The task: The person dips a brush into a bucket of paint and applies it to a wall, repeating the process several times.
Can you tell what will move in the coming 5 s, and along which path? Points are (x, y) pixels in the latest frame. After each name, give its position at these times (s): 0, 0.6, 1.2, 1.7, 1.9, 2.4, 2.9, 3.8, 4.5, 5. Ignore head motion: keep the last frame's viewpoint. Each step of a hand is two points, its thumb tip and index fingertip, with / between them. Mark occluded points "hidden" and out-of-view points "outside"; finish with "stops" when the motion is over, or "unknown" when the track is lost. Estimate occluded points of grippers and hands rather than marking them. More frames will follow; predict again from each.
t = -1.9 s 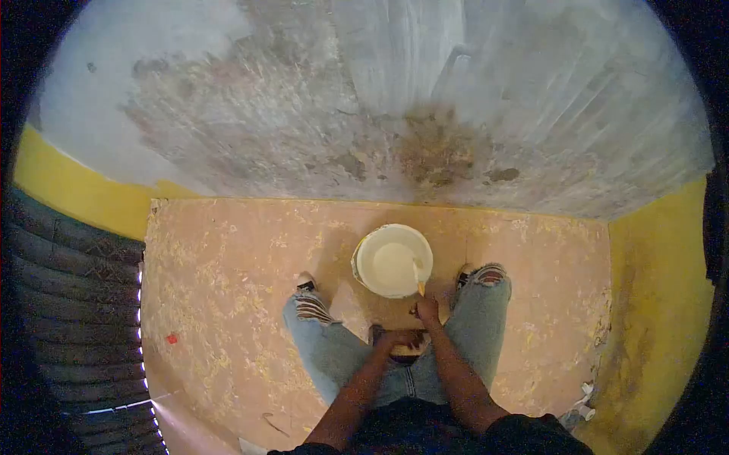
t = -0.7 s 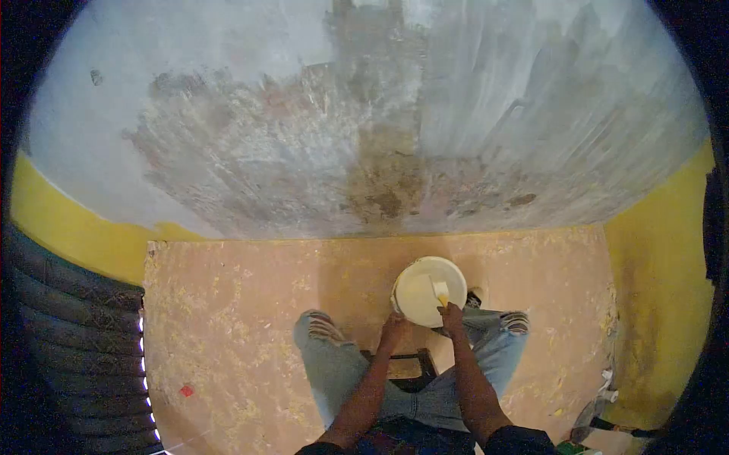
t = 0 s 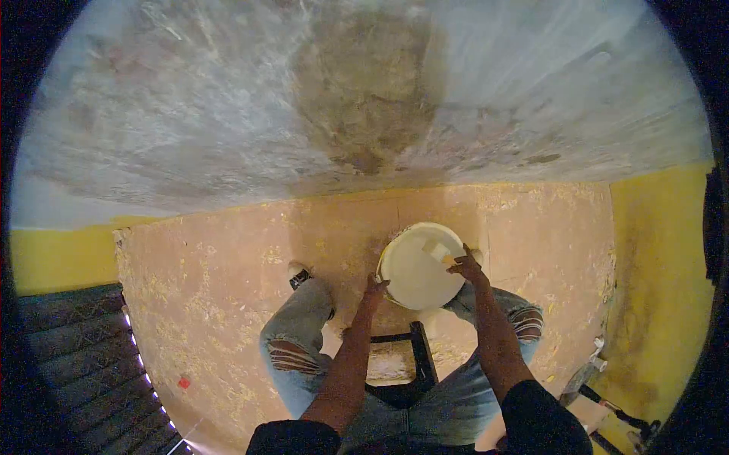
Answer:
paintbrush with yellow handle: (445, 259) (425, 262) (371, 277) (352, 278) (349, 275) (338, 274) (345, 269) (346, 266) (349, 280) (346, 268)
white paint bucket: (423, 266) (395, 271) (359, 275) stops
left hand: (390, 284)/(377, 270) (358, 284)/(349, 278) (325, 293)/(307, 268) (324, 295)/(313, 270) (319, 293)/(308, 266) (319, 293)/(307, 267) (316, 290)/(307, 266) (321, 295)/(311, 267) stops
right hand: (447, 271)/(449, 258) (424, 273)/(436, 252) (376, 288)/(383, 283) (357, 283)/(362, 284) (354, 278)/(357, 279) (340, 279)/(342, 273) (349, 267)/(352, 269) (358, 266)/(357, 265) (355, 280)/(356, 276) (347, 272)/(348, 268)

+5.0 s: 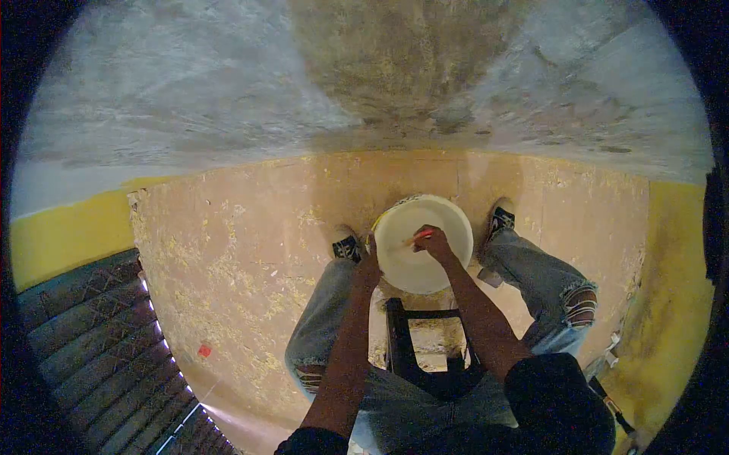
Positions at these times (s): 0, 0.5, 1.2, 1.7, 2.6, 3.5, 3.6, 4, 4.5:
paintbrush with yellow handle: (411, 240) (414, 252) (413, 245) (458, 284) (640, 244) hidden hidden (536, 115) hidden
left hand: (380, 269)/(369, 236) (382, 270)/(368, 239) (380, 269)/(369, 239) (395, 285)/(387, 272) (517, 414)/(520, 390) outside outside (529, 424)/(534, 395) (540, 436)/(546, 411)
right hand: (412, 245)/(414, 240) (426, 246)/(424, 246) (415, 241)/(413, 241) (485, 295)/(478, 291) (622, 272)/(611, 282) unknown

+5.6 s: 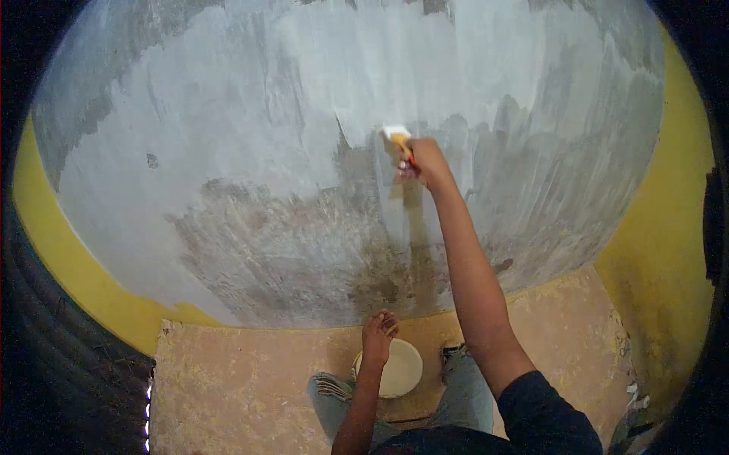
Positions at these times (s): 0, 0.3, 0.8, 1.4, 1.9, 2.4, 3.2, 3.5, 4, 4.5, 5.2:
paintbrush with yellow handle: (401, 142) (391, 165) (393, 251) (374, 155) (383, 278) (359, 140) (383, 269) (391, 282) (375, 186) (383, 268) (324, 118)
left hand: (381, 316)/(384, 312) (377, 313)/(379, 310) (369, 321)/(370, 317) (369, 318)/(371, 314) (360, 326)/(361, 322) (365, 324)/(367, 321) (359, 329)/(359, 326) (363, 328)/(365, 324) (365, 323)/(367, 320) (364, 328)/(366, 325) (351, 324)/(354, 320)
right hand: (405, 143)/(399, 149) (399, 177)/(391, 185) (392, 256)/(391, 264) (380, 169)/(375, 177) (382, 282)/(380, 287) (366, 144)/(356, 157) (384, 278)/(382, 287) (389, 288)/(393, 290) (381, 202)/(375, 212) (381, 277)/(384, 279) (331, 120)/(323, 134)

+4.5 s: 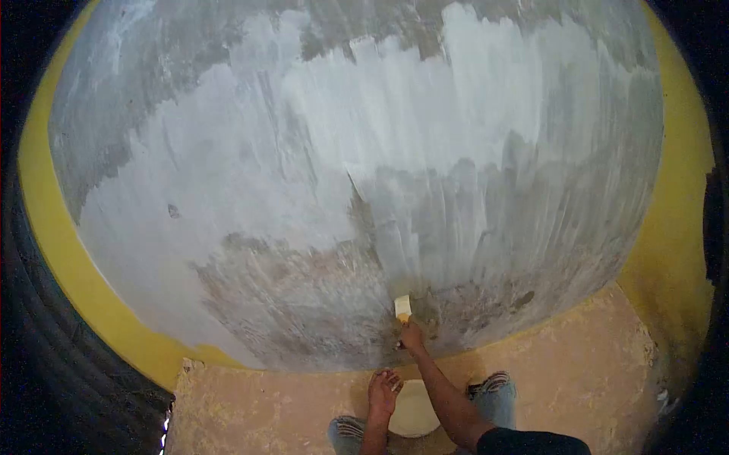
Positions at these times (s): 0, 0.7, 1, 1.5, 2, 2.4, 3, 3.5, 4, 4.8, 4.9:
paintbrush with yellow handle: (403, 314) (335, 178) (367, 234) (362, 242) (339, 197) (368, 284) (318, 177) (383, 291) (377, 208) (391, 259) (380, 219)
left hand: (385, 374)/(387, 371) (371, 371)/(375, 367) (367, 371)/(370, 367) (362, 379)/(366, 374) (357, 376)/(361, 372) (356, 380)/(360, 376) (352, 381)/(355, 377) (358, 379)/(360, 377) (377, 377)/(379, 375) stops
right hand: (402, 323)/(405, 324) (341, 180)/(335, 194) (373, 244)/(371, 253) (362, 242)/(360, 251) (344, 205)/(341, 216) (371, 291)/(367, 299) (326, 180)/(318, 192) (385, 301)/(386, 304) (383, 208)/(378, 224) (396, 261)/(393, 274) (384, 217)/(384, 232)

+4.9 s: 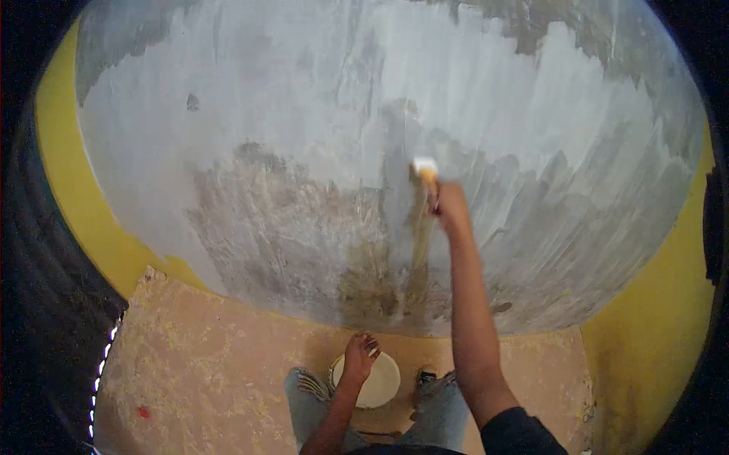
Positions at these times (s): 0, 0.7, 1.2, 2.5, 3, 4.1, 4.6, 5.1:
paintbrush with yellow handle: (428, 177) (377, 233) (389, 175) (400, 140) (372, 255) (379, 257) (387, 258) (381, 251)
left hand: (362, 337)/(366, 336) (342, 335)/(344, 333) (333, 337)/(336, 336) (346, 339)/(348, 338) (340, 338)/(342, 338) (334, 336)/(337, 338) (343, 340)/(343, 340) (345, 344)/(346, 344)
right hand: (433, 177)/(427, 191) (377, 246)/(373, 250) (388, 178)/(387, 176) (409, 150)/(405, 162) (368, 266)/(365, 272) (379, 267)/(375, 274) (385, 259)/(384, 267) (384, 267)/(378, 272)

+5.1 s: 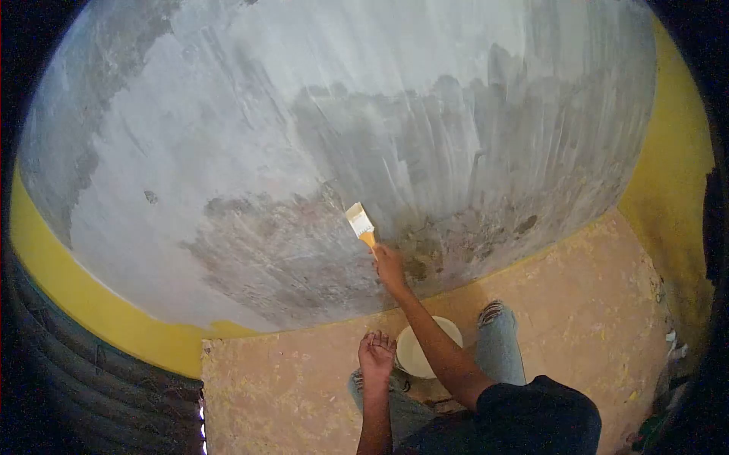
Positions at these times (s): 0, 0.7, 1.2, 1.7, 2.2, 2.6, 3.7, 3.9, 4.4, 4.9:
paintbrush with yellow handle: (366, 233) (395, 256) (368, 216) (408, 269) (438, 321) (446, 342) (425, 343) (421, 341) stops
left hand: (370, 335)/(371, 334) (382, 327)/(383, 327) (375, 324)/(376, 324) (377, 333)/(378, 332) (402, 364)/(404, 362) (393, 380)/(396, 380) (401, 341)/(398, 335) (401, 349)/(397, 345) stops
right hand: (375, 247)/(373, 253) (396, 255)/(396, 259) (377, 228)/(372, 233) (408, 277)/(409, 283) (446, 334)/(444, 331) (458, 347)/(456, 345) (424, 342)/(427, 341) (419, 342)/(422, 341) stops

